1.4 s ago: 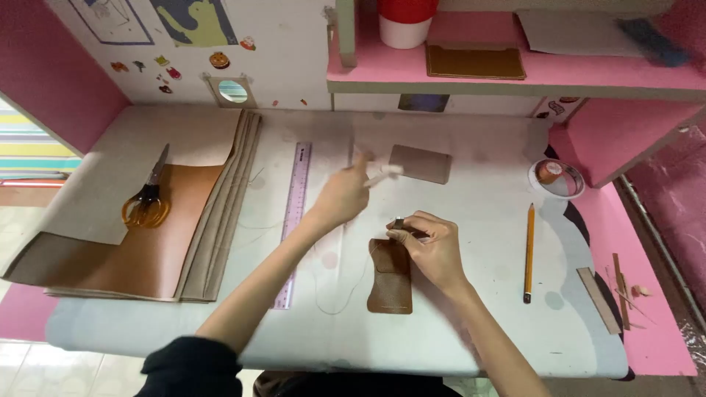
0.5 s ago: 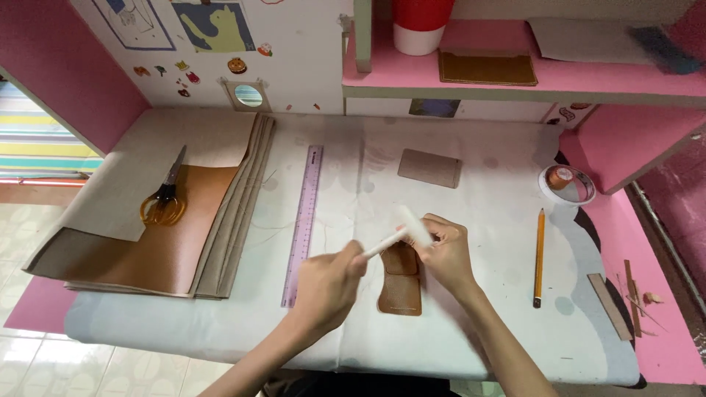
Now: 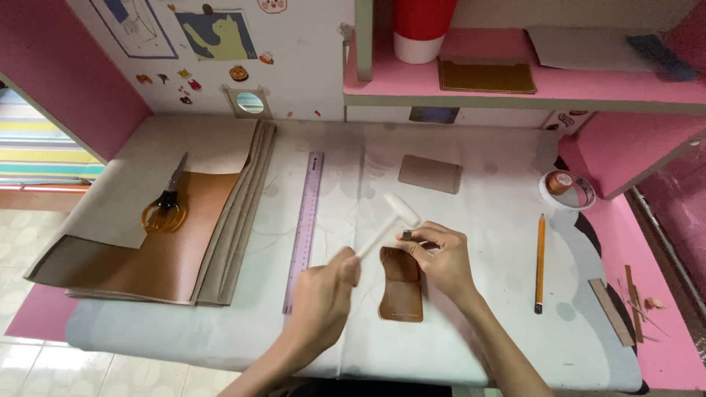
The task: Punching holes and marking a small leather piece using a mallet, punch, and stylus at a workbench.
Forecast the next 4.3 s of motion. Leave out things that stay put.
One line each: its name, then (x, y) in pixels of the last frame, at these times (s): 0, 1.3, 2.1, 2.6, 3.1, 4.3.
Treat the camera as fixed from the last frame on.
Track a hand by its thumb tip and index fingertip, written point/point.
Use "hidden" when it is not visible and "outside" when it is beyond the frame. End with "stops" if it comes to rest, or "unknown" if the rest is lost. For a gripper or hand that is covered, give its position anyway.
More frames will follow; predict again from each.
small white mallet: (386, 228) (373, 238) (381, 221) (385, 226) (386, 231) (341, 225)
left hand: (352, 262)/(351, 285) (340, 269)/(340, 279) (349, 256)/(344, 269) (354, 256)/(350, 275) (356, 258)/(355, 266) (395, 263)/(392, 246)

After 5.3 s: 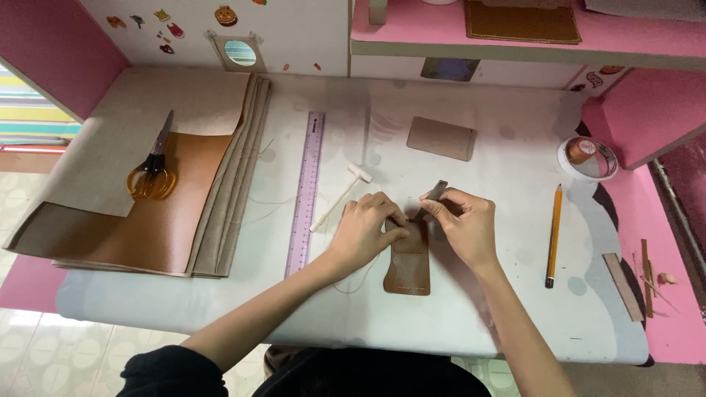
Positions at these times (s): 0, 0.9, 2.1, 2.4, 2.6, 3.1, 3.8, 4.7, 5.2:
small curved brown leather piece: (409, 257) (408, 257) (409, 255) (408, 252) (406, 251) (402, 251) (398, 254) stops
wide flat metal punch: (431, 198) (428, 197) (474, 186) stops
narrow dark metal punch: hidden hidden (468, 184) (446, 195) (439, 197) stops
left hand: (403, 234)/(400, 226) (401, 234)/(398, 225) (401, 229)/(403, 222) (399, 221)/(403, 215) stops
right hand: (418, 199)/(419, 201) (418, 201)/(421, 203) (452, 185)/(445, 189) (423, 201)/(421, 200) (419, 202)/(416, 201) (416, 202)/(415, 202) (413, 204)/(411, 207) stops

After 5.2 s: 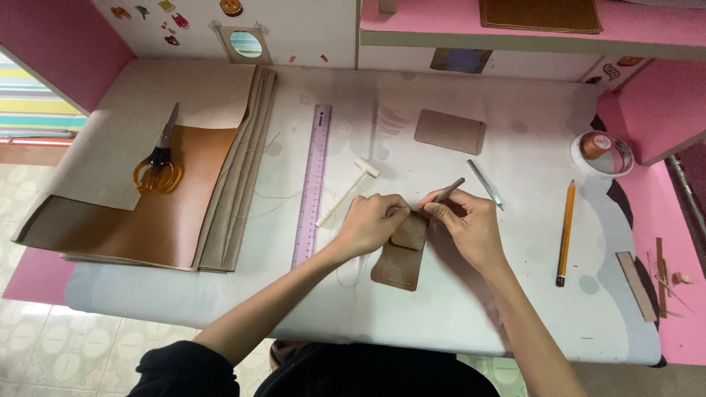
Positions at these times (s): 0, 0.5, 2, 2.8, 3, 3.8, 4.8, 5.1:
narrow dark metal punch: (445, 193) (438, 176) (394, 195) stops
left hand: (404, 213)/(407, 218) (403, 210)/(410, 209) (396, 196)/(399, 195) (395, 195)/(398, 196) (397, 200)/(397, 198) stops
right hand: (422, 202)/(420, 204) (442, 190)/(428, 192) (413, 216)/(411, 207) stops

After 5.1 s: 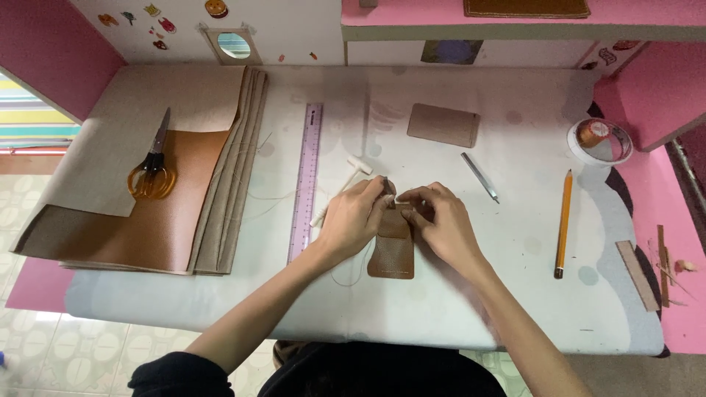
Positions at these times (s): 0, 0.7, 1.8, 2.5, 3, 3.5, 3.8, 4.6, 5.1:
small curved brown leather piece: (393, 241) (393, 242) (391, 243) (386, 244) (389, 242) (391, 234) (392, 263) (399, 258) (393, 252)
narrow dark metal punch: (387, 190) hidden hidden hidden hidden (390, 276) (392, 282) (400, 301) (388, 197)
left hand: (389, 199)/(385, 198) (391, 201)/(395, 193) (395, 203)/(403, 198) (391, 202)/(401, 196) (393, 209)/(390, 204) (393, 276)/(405, 272) (401, 291)/(414, 291) (406, 292)/(416, 293) (390, 209)/(388, 209)
right hand: (403, 214)/(401, 203) (386, 180)/(377, 176) (402, 176)/(392, 183) (395, 181)/(388, 185) (415, 174)/(405, 159) (407, 227)/(399, 219) (426, 254)/(425, 261) (432, 252)/(428, 263) (403, 217)/(399, 206)

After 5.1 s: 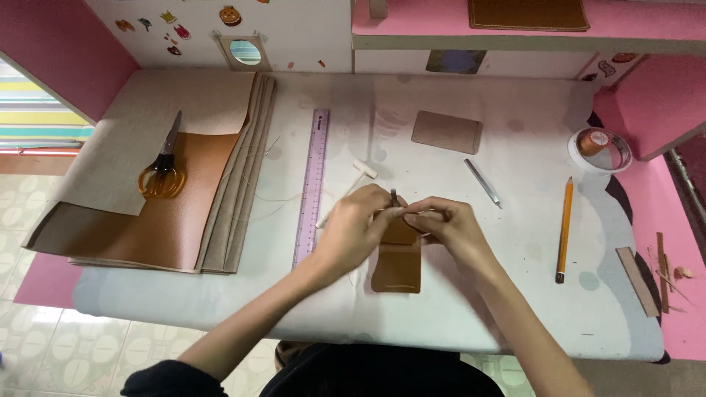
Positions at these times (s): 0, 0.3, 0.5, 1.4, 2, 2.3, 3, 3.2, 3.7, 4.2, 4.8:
right hand: (408, 219)/(404, 208) (408, 226)/(402, 219) (409, 226)/(407, 216) (405, 196)/(400, 201) (405, 196)/(404, 204) (402, 211)/(400, 193) (389, 262)/(390, 242) (390, 268)/(393, 239) stops

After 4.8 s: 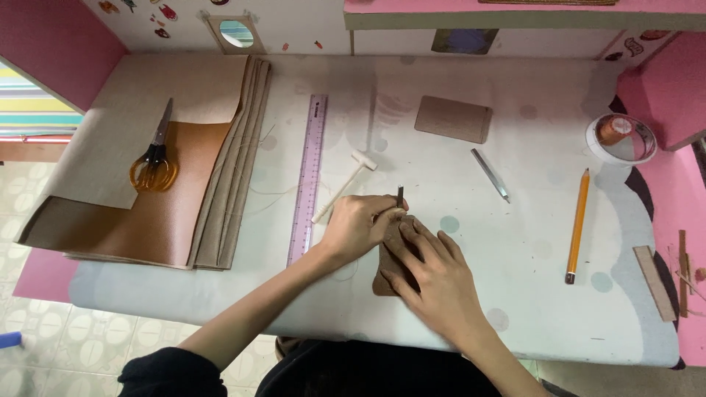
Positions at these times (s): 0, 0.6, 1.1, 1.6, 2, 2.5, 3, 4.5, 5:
small curved brown leather piece: (392, 257) (398, 257) (396, 257) (394, 258) (394, 256) (392, 257) (393, 250) (404, 267) (401, 254)
narrow dark metal punch: (399, 198) hidden hidden (418, 207) (410, 226) (399, 250) (387, 277) hidden (392, 202)
left hand: (399, 207)/(398, 218) (386, 213)/(392, 215) (393, 212)/(395, 219) (404, 212)/(410, 215) (385, 217)/(385, 218) (387, 220)/(391, 218) (384, 262)/(401, 259) (409, 246)/(415, 240) (394, 213)/(393, 211)
right hand: (390, 271)/(391, 236) (381, 195)/(379, 195) (411, 193)/(405, 202) (423, 188)/(415, 201) (383, 202)/(381, 213) (387, 202)/(382, 199) (397, 263)/(394, 224) (421, 232)/(417, 232) (402, 222)/(403, 205)

